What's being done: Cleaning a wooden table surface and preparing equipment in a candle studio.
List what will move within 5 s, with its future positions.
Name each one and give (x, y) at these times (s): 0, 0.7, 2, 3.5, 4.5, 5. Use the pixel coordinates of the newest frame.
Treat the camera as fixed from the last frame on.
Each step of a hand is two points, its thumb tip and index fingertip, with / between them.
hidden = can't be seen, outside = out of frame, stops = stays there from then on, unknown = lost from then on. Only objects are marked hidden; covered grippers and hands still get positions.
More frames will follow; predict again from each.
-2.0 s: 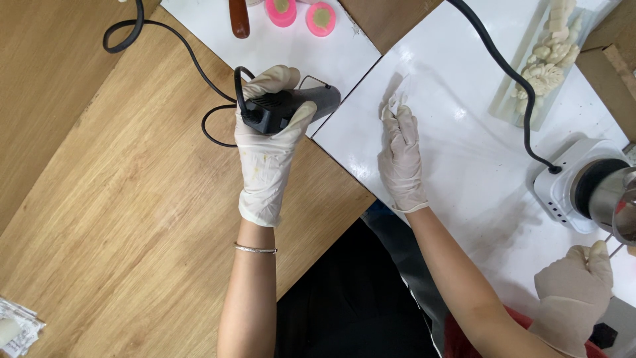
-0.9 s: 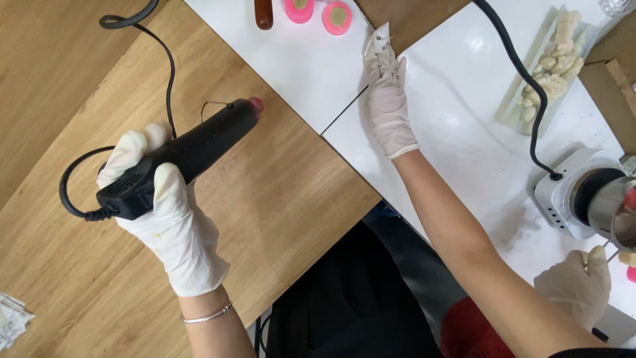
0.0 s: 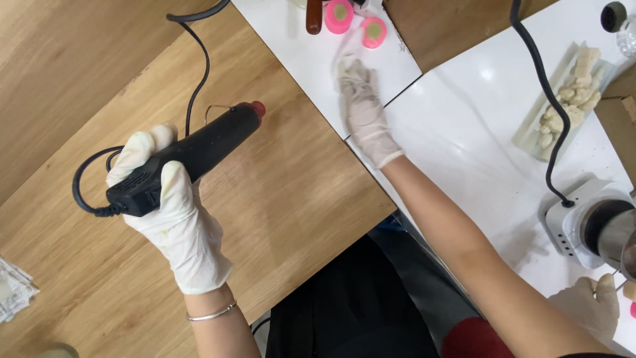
black corded heat gun: (189, 157) (171, 163) (164, 47) (222, 64) (162, 58) (141, 55)
crumpled white tissue: (349, 68) (289, 79) (337, 128) stops
left hand: (180, 169)/(148, 153) (158, 166)/(123, 157) (195, 31)/(154, 14) (251, 60)/(215, 35) (190, 44)/(146, 30) (166, 35)/(120, 29)
right hand: (345, 95)/(344, 61) (306, 112)/(290, 83) (348, 158)/(335, 146) stops

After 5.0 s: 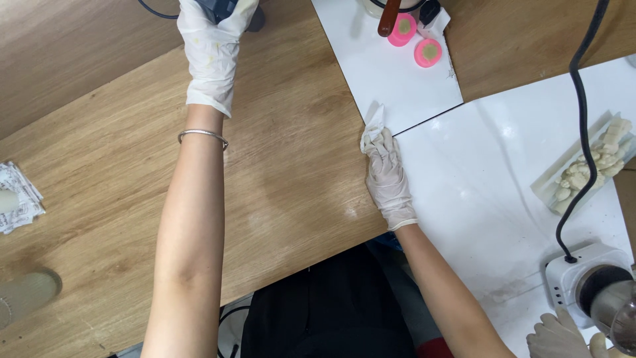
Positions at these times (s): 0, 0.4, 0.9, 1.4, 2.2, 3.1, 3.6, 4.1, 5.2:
black corded heat gun: (227, 10) (242, 15) (251, 63) (221, 65) (169, 69) (177, 31) (143, 47) (118, 60) (163, 47)
crumpled white tissue: (374, 127) (373, 127) (346, 97) (335, 81) (318, 55) (349, 98) stops
left hand: outside (269, 10)/outside (281, 65)/(244, 36) (143, 79)/(104, 60) (202, 67)/(149, 46) (210, 24)/outside (176, 36)/(142, 30) (148, 52)/(121, 45) (195, 44)/(154, 29)
right hand: (375, 161)/(367, 144) (375, 161)/(367, 144) (354, 129)/(344, 113) (278, 45)/(267, 28) (346, 84)/(319, 63) (361, 124)/(350, 114) stops

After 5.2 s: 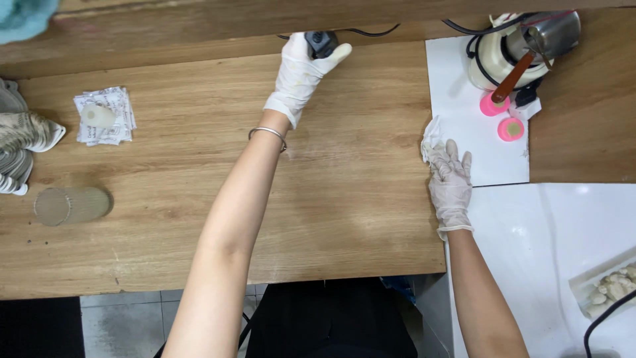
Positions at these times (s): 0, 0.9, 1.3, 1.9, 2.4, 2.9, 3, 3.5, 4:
black corded heat gun: (321, 44) (270, 57) (273, 62) (276, 70) (285, 65) (286, 62) (286, 62) (310, 68) (340, 75)
crumpled white tissue: (431, 140) (406, 100) (377, 97) (337, 91) (434, 131) stops
left hand: (347, 51)/(322, 29) (300, 60)/(280, 49) (244, 54)/(229, 31) (301, 72)/(280, 55) (313, 70)/(290, 40) (313, 65)/(289, 34) (313, 67)/(291, 36) (337, 74)/(316, 39) (368, 83)/(351, 47)
right hand: (434, 165)/(425, 150) (402, 133)/(399, 110) (292, 91)/(289, 83) (350, 115)/(338, 98) (430, 159)/(427, 147) stops

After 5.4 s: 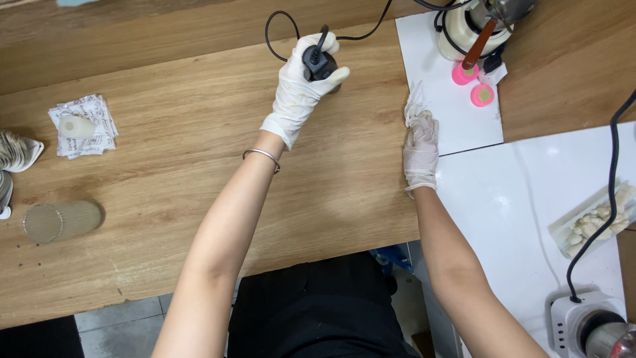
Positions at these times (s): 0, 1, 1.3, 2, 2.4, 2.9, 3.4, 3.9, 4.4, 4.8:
black corded heat gun: (320, 66) (293, 65) (277, 63) (327, 95) (321, 102) (227, 84) (217, 84) (212, 87) (256, 93) (266, 107)
crumpled white tissue: (414, 104) (414, 104) (414, 104) (414, 103) (414, 103) (331, 59) (339, 53) (331, 49) (394, 76) (421, 94)
left hand: (347, 73)/(328, 39) (318, 68)/(298, 40) (304, 64)/(281, 37) (350, 97)/(332, 72) (344, 106)/(324, 78) (252, 84)/(216, 57) (240, 81)/(206, 64) (234, 85)/(199, 63) (276, 92)/(247, 65) (284, 105)/(258, 79)
right hand: (412, 131)/(411, 120) (412, 131)/(411, 120) (411, 132)/(411, 120) (411, 131)/(410, 121) (412, 129)/(411, 120) (305, 94)/(324, 68) (317, 64)/(332, 45) (314, 67)/(327, 46) (378, 109)/(389, 82) (408, 127)/(418, 105)

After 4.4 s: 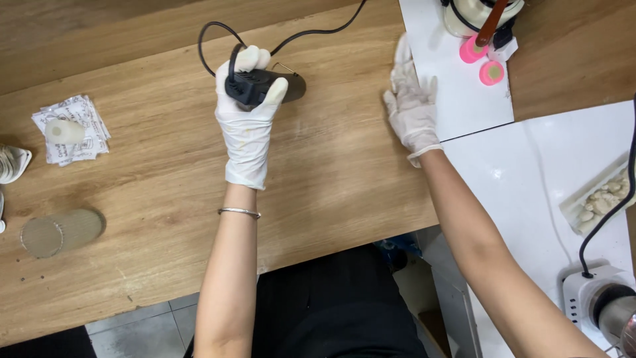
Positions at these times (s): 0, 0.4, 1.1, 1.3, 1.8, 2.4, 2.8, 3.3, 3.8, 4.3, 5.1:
black corded heat gun: (263, 87) (274, 101) (287, 106) (293, 105) (308, 106) (316, 107) (330, 104) (360, 101) (387, 98) (406, 97) (359, 106)
crumpled white tissue: (402, 58) (430, 76) (430, 77) (431, 76) (432, 75) (432, 76) (436, 77) (447, 78) (448, 78) (444, 80) (445, 88)
left hand: (285, 84)/(252, 56) (293, 98)/(263, 71) (305, 104)/(277, 78) (312, 104)/(283, 76) (326, 105)/(299, 76) (333, 107)/(310, 81) (346, 107)/(324, 81) (374, 104)/(354, 77) (403, 102)/(386, 74) (420, 101)/(406, 75) (382, 114)/(363, 80)
right hand: (386, 95)/(397, 65) (418, 112)/(427, 88) (418, 111)/(427, 93) (418, 117)/(427, 90) (418, 115)/(429, 89) (419, 112)/(430, 88) (425, 114)/(435, 92) (429, 114)/(442, 89) (430, 115)/(444, 90) (445, 115)/(439, 95) (431, 127)/(436, 100)

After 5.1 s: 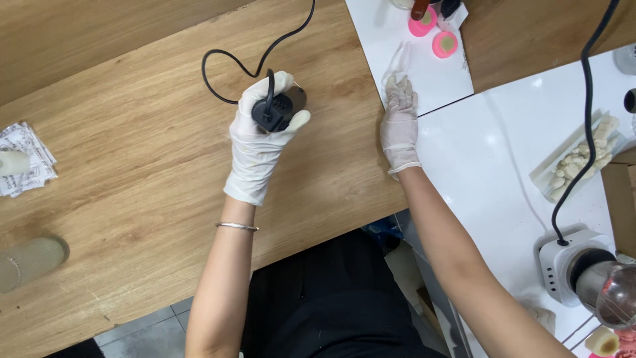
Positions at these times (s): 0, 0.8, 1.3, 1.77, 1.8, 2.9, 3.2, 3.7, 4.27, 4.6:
black corded heat gun: (279, 107) (147, 119) (173, 125) (230, 124) (231, 124) (241, 122) (241, 122) (253, 121) (275, 115) (286, 114)
crumpled white tissue: (399, 68) (233, 99) (292, 92) (414, 76) stops
left hand: (308, 112)/(275, 79) (187, 123)/(132, 95) (206, 126)/(156, 97) (256, 127)/(219, 102) (257, 126)/(220, 102) (262, 123)/(229, 98) (262, 123)/(229, 98) (273, 122)/(242, 97) (295, 118)/(266, 90) (305, 117)/(277, 89)
right hand: (391, 110)/(392, 81) (263, 122)/(254, 105) (324, 103)/(312, 83) (409, 112)/(407, 84) stops

